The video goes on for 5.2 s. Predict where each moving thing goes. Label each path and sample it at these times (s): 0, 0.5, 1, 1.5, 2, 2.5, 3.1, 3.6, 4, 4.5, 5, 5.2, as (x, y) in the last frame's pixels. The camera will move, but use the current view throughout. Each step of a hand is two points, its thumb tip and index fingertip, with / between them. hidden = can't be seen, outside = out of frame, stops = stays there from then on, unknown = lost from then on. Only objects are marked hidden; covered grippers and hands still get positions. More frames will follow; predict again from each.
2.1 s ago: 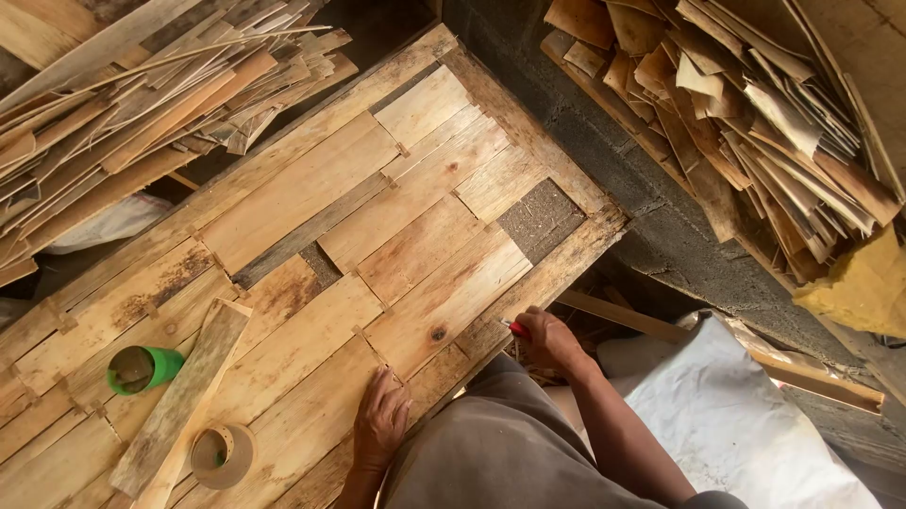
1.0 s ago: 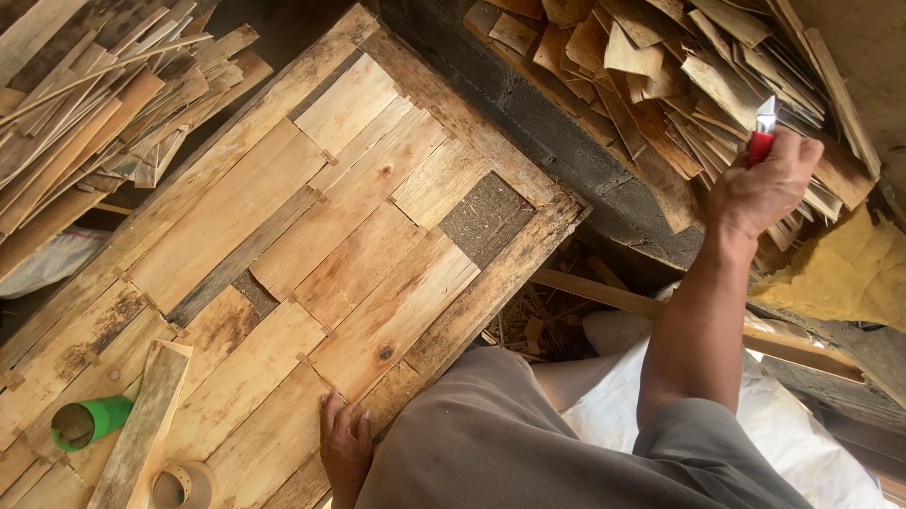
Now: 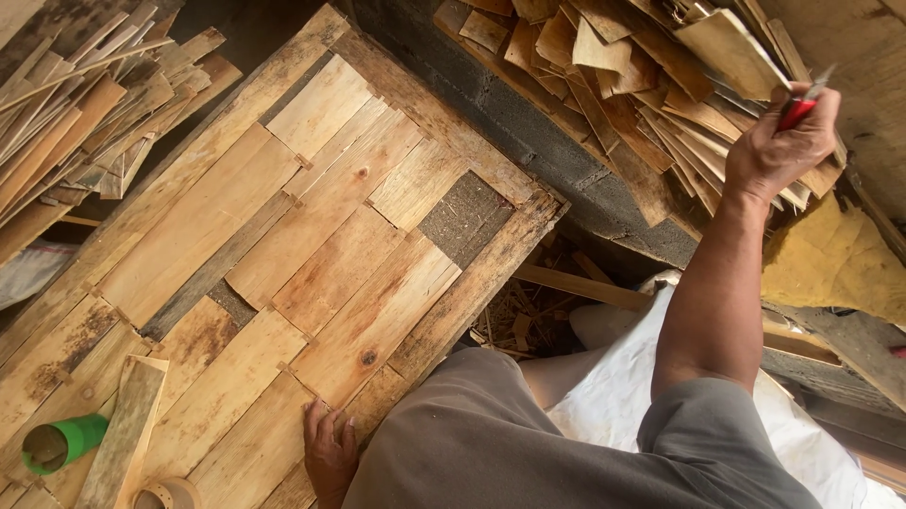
red utility knife: (797, 110) (777, 134) (551, 184) (353, 348) (353, 327) (332, 331) (335, 331) (337, 304) (311, 263) (294, 261) stops
grayish rectangular veneer piece: (735, 55) (758, 32) (470, 156) (282, 326) (277, 366) (272, 360) (272, 363) (279, 333) (265, 292) (249, 295) stops
left hand: (350, 419)/(338, 413) (352, 423)/(342, 416) (346, 395)/(333, 394) (305, 372)/(302, 368) (272, 392)/(268, 388) (261, 387)/(272, 381) (266, 384)/(256, 378) (274, 362)/(269, 354) (259, 348)/(240, 321) (258, 336)/(242, 316) stops
right hand: (783, 81)/(778, 98) (786, 92)/(787, 94) (523, 163)/(532, 166) (327, 351)/(339, 347) (322, 319)/(327, 315) (307, 332)/(309, 326) (311, 336)/(315, 330) (316, 313)/(316, 301) (295, 273)/(295, 262) (283, 273)/(283, 264) stops

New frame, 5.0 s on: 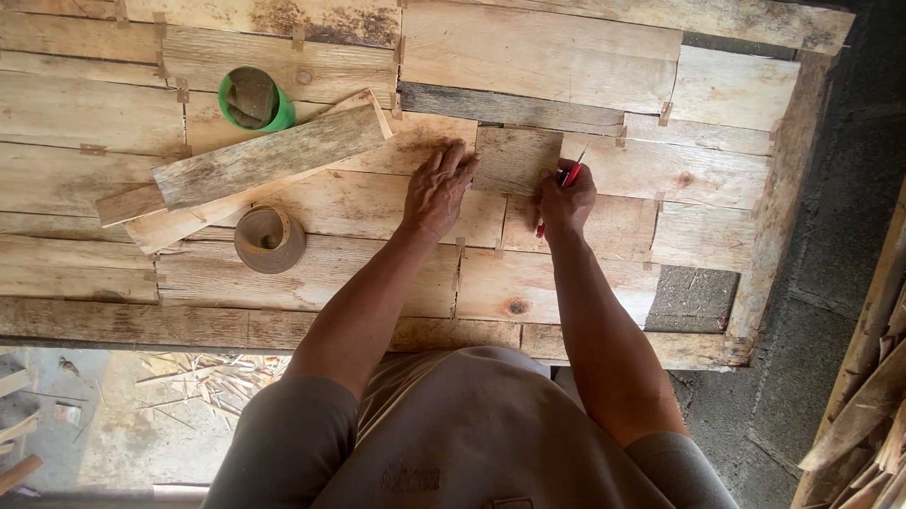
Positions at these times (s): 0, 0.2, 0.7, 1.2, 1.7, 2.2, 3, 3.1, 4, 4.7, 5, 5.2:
red utility knife: (568, 180) (566, 178) (563, 169) (564, 168) (569, 167) (561, 173) (509, 153) stops
grayish rectangular veneer piece: (515, 161) (515, 161) (515, 160) (515, 158) (519, 158) (515, 160) (532, 150) (532, 151) (533, 148) (531, 141) stops
left hand: (458, 181)/(476, 155) (457, 181)/(475, 155) (455, 178)/(477, 149) (455, 156)/(477, 144) (472, 157)/(486, 144) (459, 163)/(487, 146) (468, 166)/(466, 168) (463, 165)/(464, 170) (479, 155)/(497, 126) (474, 148)/(501, 122) (467, 144)/(501, 119) (464, 142)/(500, 119)
right hand: (544, 170)/(553, 165) (542, 171)/(550, 165) (537, 170)/(554, 177) (542, 171)/(551, 171) (546, 167)/(554, 168) (551, 176)/(561, 159) (509, 166)/(515, 154) (510, 167)/(516, 153) (514, 164)/(514, 143) (514, 168)/(514, 142) stops

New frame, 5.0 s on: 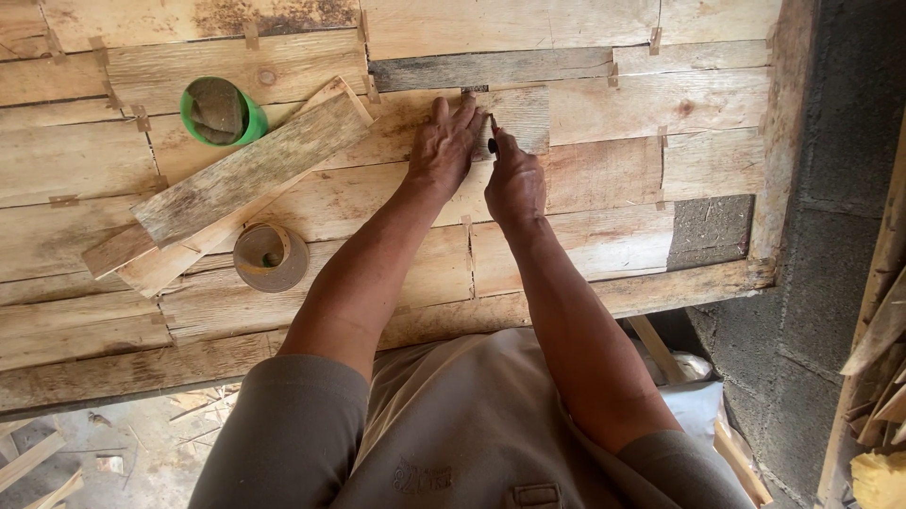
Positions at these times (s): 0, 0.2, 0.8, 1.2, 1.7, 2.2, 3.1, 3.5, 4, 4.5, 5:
red utility knife: (495, 137) (496, 138) (499, 157) (500, 156) (500, 168) (502, 176) (509, 153) (501, 118) (499, 120) (502, 140) (501, 159)
left hand: (449, 134)/(480, 103) (446, 134)/(479, 103) (458, 128)/(478, 107) (452, 129)/(478, 104) (456, 137)/(480, 105) (460, 137)/(478, 106) (461, 143)/(477, 112) (468, 152)/(466, 149) (477, 144)/(485, 100) (481, 135)/(479, 100) (485, 165)/(478, 118)
right hand: (499, 159)/(497, 129) (500, 159)/(498, 131) (502, 175)/(501, 149) (503, 172)/(502, 152) (504, 186)/(502, 160) (507, 194)/(504, 175) (509, 167)/(513, 147) (504, 139)/(506, 114) (506, 136)/(499, 113) (507, 159)/(502, 142) (507, 175)/(504, 158)

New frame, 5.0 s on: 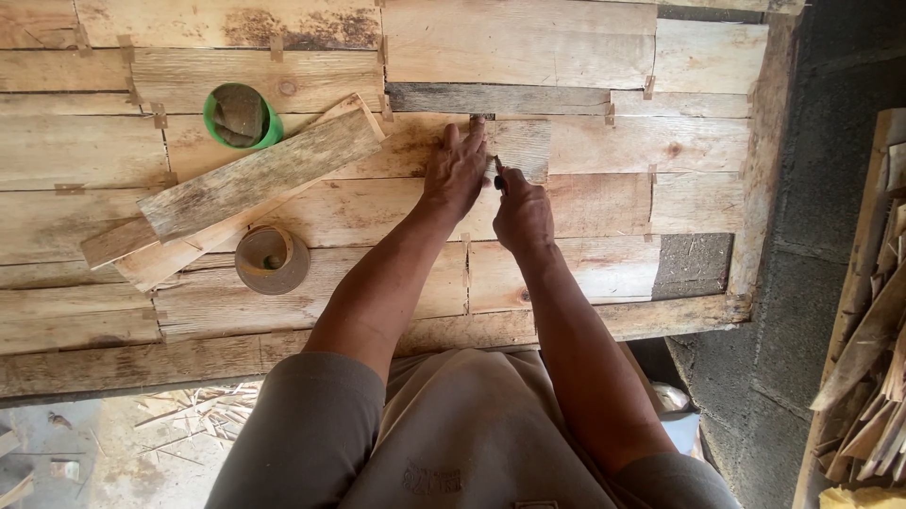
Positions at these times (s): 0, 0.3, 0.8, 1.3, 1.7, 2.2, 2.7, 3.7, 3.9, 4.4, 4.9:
red utility knife: (500, 177) (500, 184) (506, 192) (514, 191) (501, 133) (500, 127) (493, 133) (486, 143) (485, 159) (488, 175) (495, 200)
left hand: (483, 182)/(478, 139) (481, 180)/(475, 131) (467, 149)/(483, 126) (458, 159)/(479, 130) (462, 172)/(459, 177) (477, 175)/(468, 173) (481, 175)/(488, 127) (484, 175)/(490, 135) (466, 170)/(489, 140) (463, 154)/(482, 126) (477, 166)/(483, 131)
right hand: (504, 192)/(502, 176) (503, 198)/(501, 183) (507, 208)/(504, 190) (507, 201)/(504, 193) (503, 157)/(504, 140) (502, 157)/(503, 138) (506, 161)/(500, 151) (506, 179)/(503, 158) (508, 186)/(504, 170) (504, 203)/(500, 182) (508, 225)/(506, 204)

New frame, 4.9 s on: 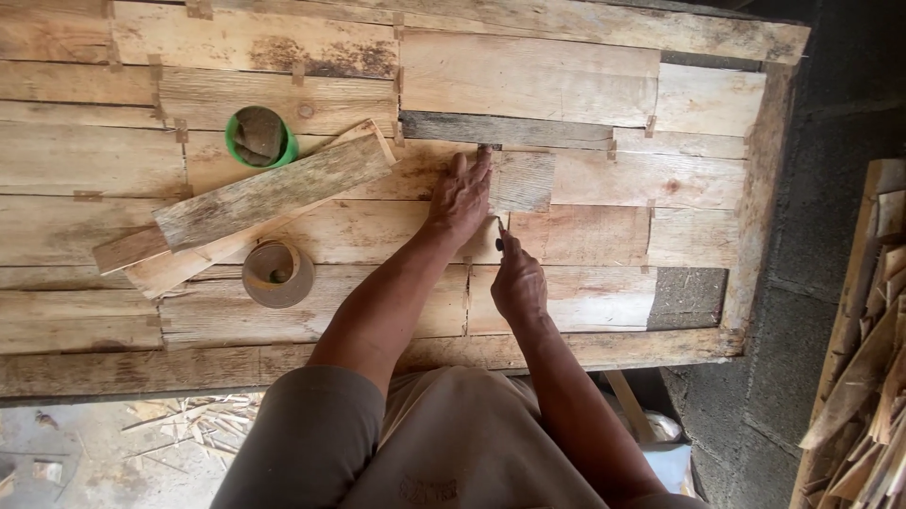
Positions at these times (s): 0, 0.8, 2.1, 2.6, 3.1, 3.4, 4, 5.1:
red utility knife: (503, 239) (504, 175) (589, 229) stops
grayish rectangular veneer piece: (518, 181) (530, 173) (520, 187) (520, 184) (592, 185) (619, 199) stops
left hand: (480, 195)/(487, 163) (468, 198)/(466, 197) (486, 215)/(492, 174) (479, 208)/(493, 172) (484, 212)/(489, 169) (486, 214)/(476, 169) (462, 211)/(473, 179) (476, 210)/(473, 186)
right hand: (508, 254)/(507, 234) (505, 189)/(507, 170) (574, 226)/(580, 193) (544, 189)/(545, 194) (608, 203)/(603, 206) (627, 216)/(644, 217) (484, 208)/(480, 178) (498, 158)/(493, 148)

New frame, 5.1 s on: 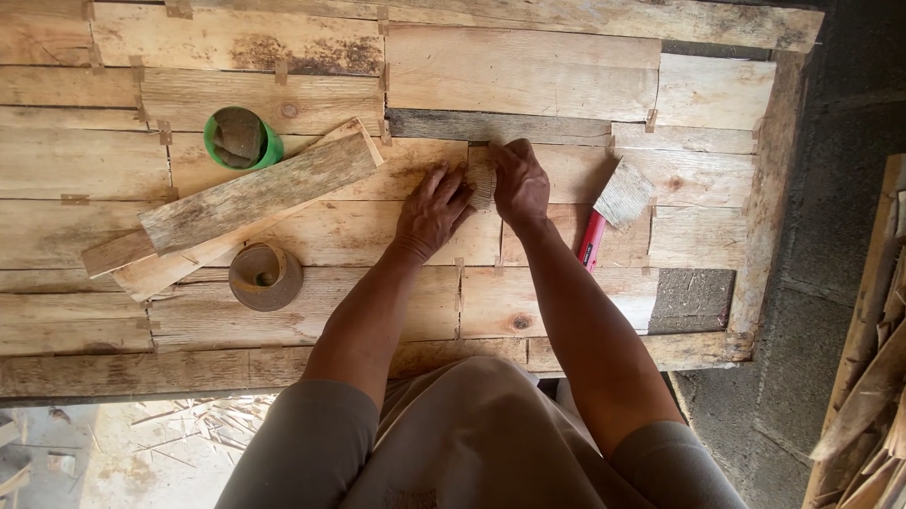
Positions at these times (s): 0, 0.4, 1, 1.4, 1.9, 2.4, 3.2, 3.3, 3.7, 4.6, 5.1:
red utility knife: (592, 238) (592, 238) (592, 238) (592, 238) (592, 238) (592, 238) (592, 238) (592, 238) (592, 238) (549, 266) (507, 226)
left hand: (474, 210)/(472, 184) (477, 212)/(473, 185) (475, 207)/(472, 181) (474, 205)/(473, 178) (474, 204)/(472, 178) (473, 204)/(472, 178) (472, 203)/(470, 179) (472, 203)/(469, 181) (448, 199)/(473, 181) (456, 200)/(466, 199) (453, 197)/(447, 209)
right hand: (497, 155)/(492, 143) (493, 145)/(495, 147) (496, 145)/(494, 147) (496, 145)/(493, 146) (490, 157)/(486, 143) (490, 170)/(492, 149) (483, 192)/(491, 151) (482, 192)/(489, 148) (518, 186)/(519, 166) (563, 268)/(560, 258) (516, 215)/(520, 216)

